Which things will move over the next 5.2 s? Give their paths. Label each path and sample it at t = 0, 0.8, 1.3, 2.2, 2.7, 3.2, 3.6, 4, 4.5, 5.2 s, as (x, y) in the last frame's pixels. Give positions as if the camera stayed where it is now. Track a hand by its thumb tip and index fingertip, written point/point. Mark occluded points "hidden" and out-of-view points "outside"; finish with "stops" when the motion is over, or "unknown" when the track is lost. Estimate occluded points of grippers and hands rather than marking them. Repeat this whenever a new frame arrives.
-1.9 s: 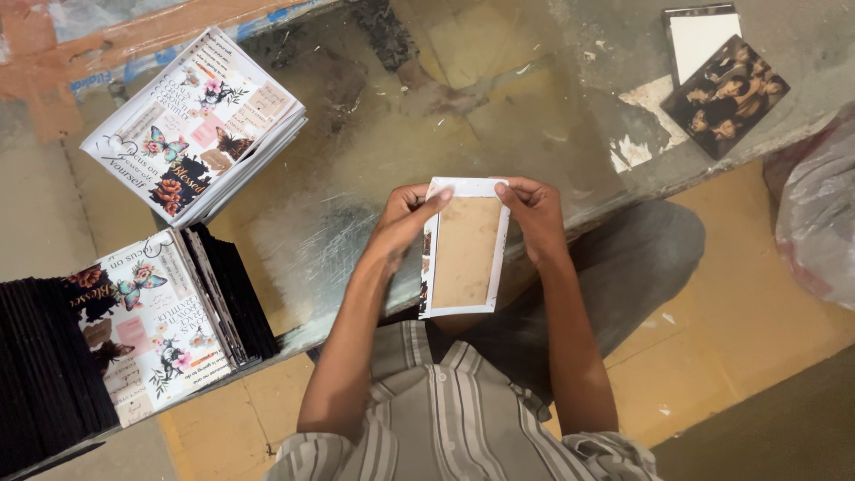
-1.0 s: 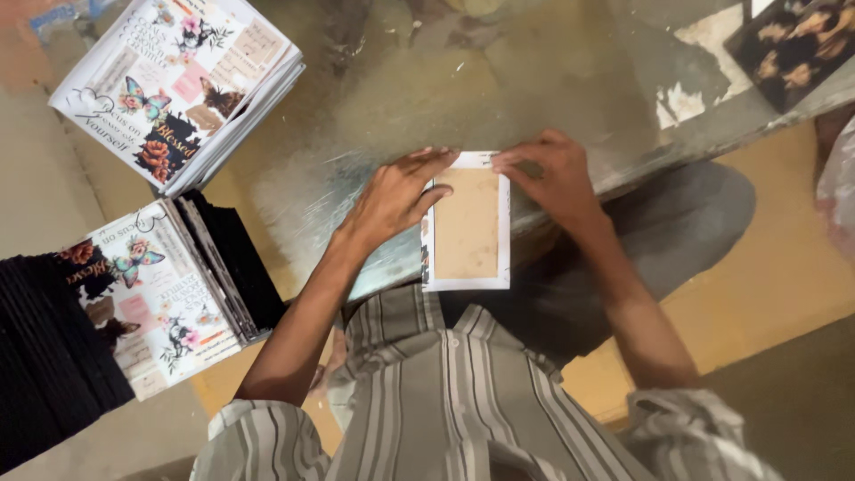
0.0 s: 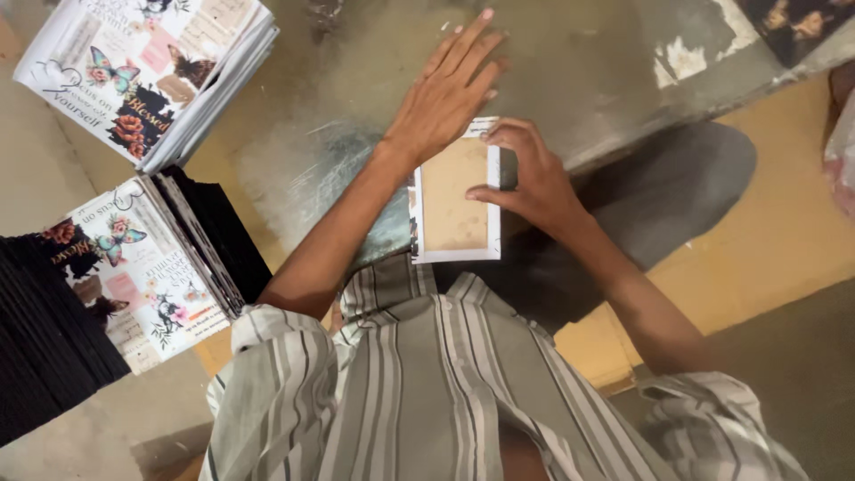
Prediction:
brown board wrapped in white printed paper: (456, 194) (449, 199) (466, 177) (469, 187) (481, 180) (468, 186) (469, 186) (469, 189) (470, 190) (463, 195)
left hand: (492, 100)/(496, 76) (520, 83)/(542, 49) (470, 112)/(449, 125) (425, 112)/(455, 126) (430, 119)/(451, 138) (432, 117)/(432, 143) (440, 123)/(447, 127) (441, 124)/(449, 128) (429, 137)/(435, 127) (453, 175)/(456, 120)
right hand: (471, 199)/(494, 142) (462, 197)/(533, 114) (497, 197)/(595, 128) (514, 132)/(491, 151) (542, 111)/(519, 130) (525, 117)/(516, 140) (529, 119)/(515, 137) (518, 127)/(507, 140) (509, 139)/(499, 135) (491, 144)/(496, 134)

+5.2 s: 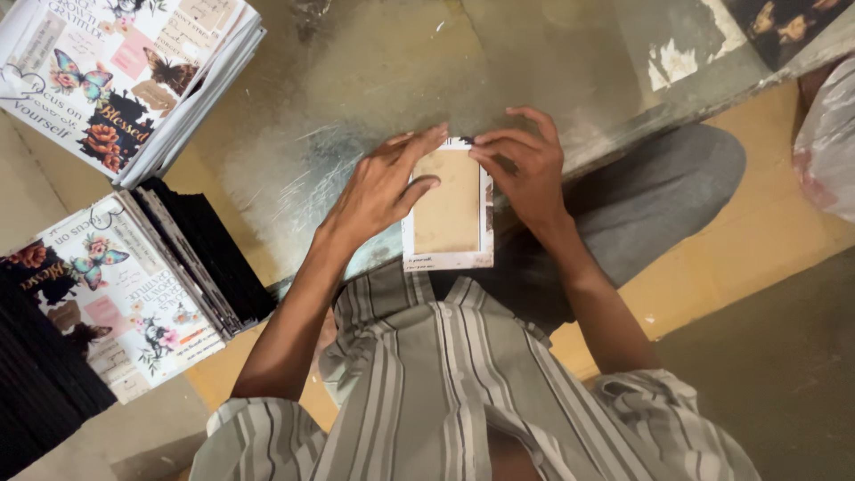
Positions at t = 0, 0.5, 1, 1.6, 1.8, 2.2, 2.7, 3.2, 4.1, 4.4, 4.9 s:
brown board wrapped in white printed paper: (448, 204) (442, 211) (440, 208) (420, 202) (435, 195) (377, 154) (179, 248) (216, 218) (50, 287) (53, 298) (64, 292)
stack of butterfly-print and black cover boards: (136, 291) (136, 291) (136, 291) (136, 291) (136, 291) (136, 291) (136, 291) (136, 291) (136, 291) (136, 291) (101, 271)
left hand: (437, 185)/(440, 130) (420, 148)/(434, 125) (481, 107)/(500, 66) (504, 86)/(518, 50) (473, 94)/(462, 72) (313, 154)/(319, 145) (247, 305)/(184, 271) (266, 287)/(247, 236) (214, 309)/(110, 265) (207, 307)/(103, 277) (214, 363)/(166, 367)
right hand: (474, 154)/(479, 144) (445, 204)/(447, 145) (443, 197)/(470, 146) (423, 186)/(522, 104) (428, 202)/(509, 97) (444, 167)/(555, 93) (446, 92)/(504, 14) (451, 102)/(489, 37) (451, 113)/(498, 45) (415, 144)/(433, 85) (12, 286)/outside

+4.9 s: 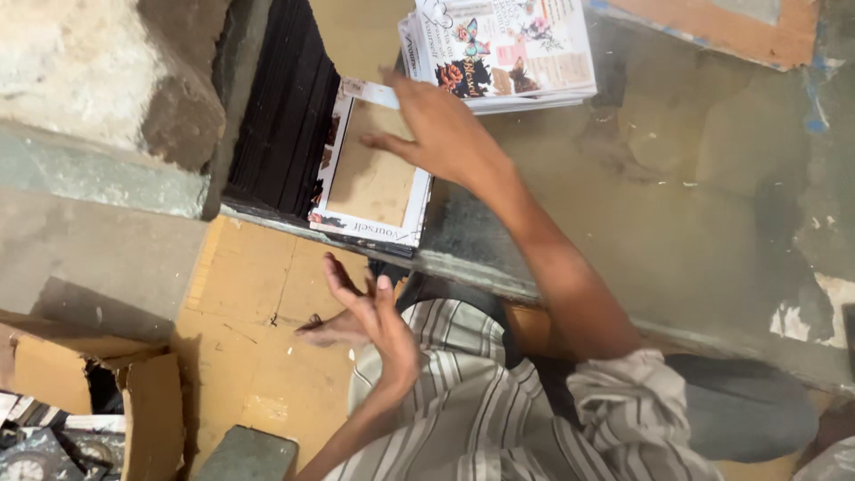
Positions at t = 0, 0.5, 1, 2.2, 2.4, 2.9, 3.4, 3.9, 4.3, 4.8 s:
brown board wrapped in white printed paper: (374, 163) (361, 254) (531, 328) (567, 291) (566, 279) (573, 308) (588, 283) (581, 278) stops
stack of butterfly-print and black cover boards: (374, 171) (364, 261) (523, 299) (557, 272) (559, 262) (567, 287) (569, 269) (568, 265) (573, 264) (576, 264)
left hand: (378, 280)/(324, 261) (344, 287)/(347, 271) (481, 322)/(468, 254) (531, 261)/(546, 205) (541, 255)/(547, 206) (574, 282)/(642, 242) (569, 284)/(587, 170) (618, 299)/(645, 175) (646, 269)/(655, 175) (649, 272)/(642, 174)
right hand: (368, 138)/(392, 70) (373, 236)/(404, 179) (556, 331)/(582, 260) (574, 299)/(627, 257) (567, 293)/(615, 255) (544, 312)/(590, 273) (599, 289)/(625, 245) stops

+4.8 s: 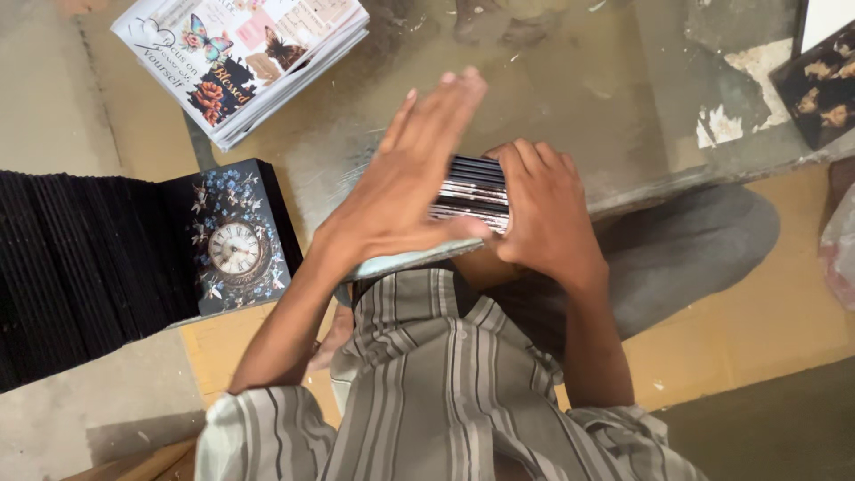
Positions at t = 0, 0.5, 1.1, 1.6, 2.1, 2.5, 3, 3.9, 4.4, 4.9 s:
brown board wrapped in white printed paper: (461, 224) (451, 230) (457, 247) (462, 249) (471, 234) (439, 270) (434, 251) (451, 233) (448, 218) (418, 221)
stack of butterfly-print and black cover boards: (468, 192) (446, 196) (470, 211) (469, 215) (468, 200) (455, 225) (440, 213) (457, 198) (453, 184) (423, 185)
left hand: (485, 234)/(457, 81) (422, 221)/(408, 150) (490, 292)/(500, 119) (467, 251)/(468, 177) (437, 236)/(423, 163) (430, 254)/(435, 176) (410, 242)/(414, 173) (408, 221)/(404, 152) (414, 206)/(405, 149) (427, 208)/(413, 151)
right hand: (482, 223)/(490, 161) (475, 231)/(484, 170) (456, 243)/(466, 202) (463, 237)/(478, 189) (507, 230)/(509, 172) (511, 243)/(536, 190) (496, 244)/(518, 187) (471, 231)/(521, 169) (536, 305)/(634, 133) (379, 242)/(389, 62)

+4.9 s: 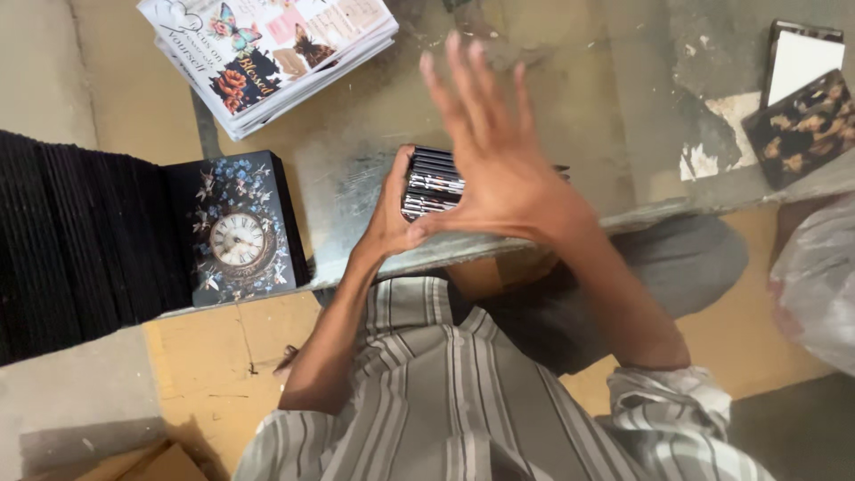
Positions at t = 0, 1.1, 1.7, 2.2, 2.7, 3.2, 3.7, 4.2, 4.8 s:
brown board wrapped in white printed paper: (448, 223) (505, 237) (494, 250) (226, 268) (138, 260) (162, 282) (69, 433) stops
stack of butterfly-print and black cover boards: (454, 188) (516, 205) (498, 216) (234, 265) (153, 258) (174, 280) (98, 413) stops
left hand: (445, 216)/(431, 160) (478, 235)/(497, 174) (450, 227)/(439, 151) (254, 326)/(241, 280) (206, 312)/(217, 292) (223, 334)/(221, 312) (314, 466)/(345, 393) unknown
right hand: (408, 243)/(427, 72) (486, 245)/(513, 200) (516, 251)/(534, 211) (399, 158)/(348, 123) (251, 262)/(269, 182) (241, 219)/(235, 154) (516, 212)/(497, 212) (290, 279)/(291, 260) (367, 305)/(371, 263)

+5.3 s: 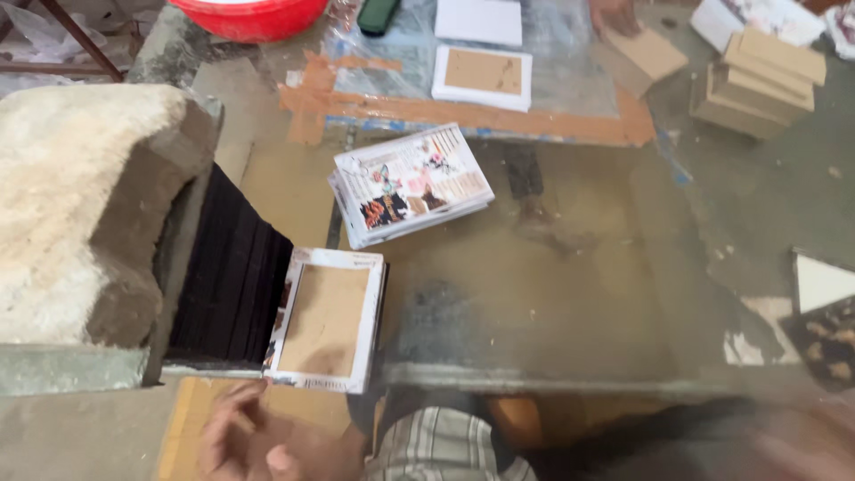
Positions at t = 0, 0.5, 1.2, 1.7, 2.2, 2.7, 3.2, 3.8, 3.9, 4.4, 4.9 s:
brown board wrapped in white printed paper: (326, 319) (336, 316) (409, 387) (479, 355) (488, 347) (492, 329) (490, 340) (484, 343) (486, 334) (501, 357) (498, 339)
stack of butterfly-print and black cover boards: (330, 323) (343, 320) (410, 392) (481, 332) (491, 324) (492, 306) (500, 319) (489, 323) (491, 312) (506, 333) (499, 314)
stack of black clock-print cover boards: hidden hidden hidden (487, 296) (497, 290) (494, 277) (516, 290) (496, 291) (497, 277) (514, 289) (504, 276)
left hand: (285, 434)/(256, 392) (353, 379)/(320, 374) (371, 390)/(333, 368) (434, 364)/(420, 256) (450, 361)/(430, 252) (453, 340)/(444, 248) (477, 338)/(525, 251) (442, 352)/(449, 255) (439, 347)/(445, 252) (445, 345)/(446, 249) (453, 346)/(437, 256)
right hand: (501, 378)/(504, 323) (391, 283)/(392, 249) (502, 396)/(494, 352) (525, 372)/(547, 276) (515, 370)/(524, 285) (512, 357)/(523, 248) (477, 350)/(508, 288) (503, 361)/(529, 269) (509, 371)/(548, 266) (532, 366)/(586, 279) (530, 363)/(566, 268)

